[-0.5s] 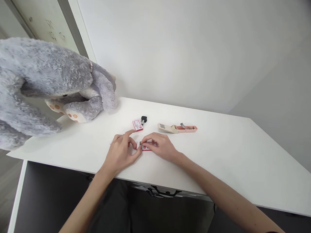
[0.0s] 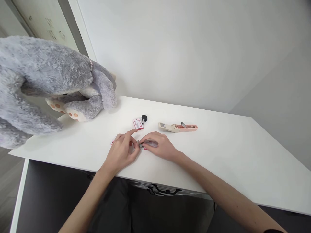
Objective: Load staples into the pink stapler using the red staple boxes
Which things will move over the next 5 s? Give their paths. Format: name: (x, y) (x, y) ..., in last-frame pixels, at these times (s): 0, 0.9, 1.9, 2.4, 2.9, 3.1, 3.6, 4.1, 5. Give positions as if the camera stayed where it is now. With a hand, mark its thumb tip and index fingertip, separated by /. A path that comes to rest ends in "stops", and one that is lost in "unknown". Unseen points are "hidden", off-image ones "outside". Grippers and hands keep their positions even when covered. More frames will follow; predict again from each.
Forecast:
pink and cream stapler: (178, 127) (178, 127) (178, 127) (178, 127) (178, 127) (178, 128) (170, 128) (176, 133) (161, 118)
red and white staple box: (147, 145) (147, 145) (148, 146) (131, 133) stops
left hand: (138, 144)/(139, 132) (142, 144)/(144, 132) (148, 150)/(147, 142) (129, 134)/(128, 122) (136, 135)/(130, 123) (143, 136)/(142, 126) (160, 125)/(158, 124) (170, 135)/(166, 142) (163, 130)/(160, 126)
right hand: (143, 144)/(141, 144) (147, 138)/(139, 132) (151, 133)/(146, 126) (155, 131)/(150, 129) (198, 127)/(198, 120) (190, 133)/(189, 124) (181, 134)/(180, 131) (184, 132)/(183, 129) (161, 114)/(162, 114)

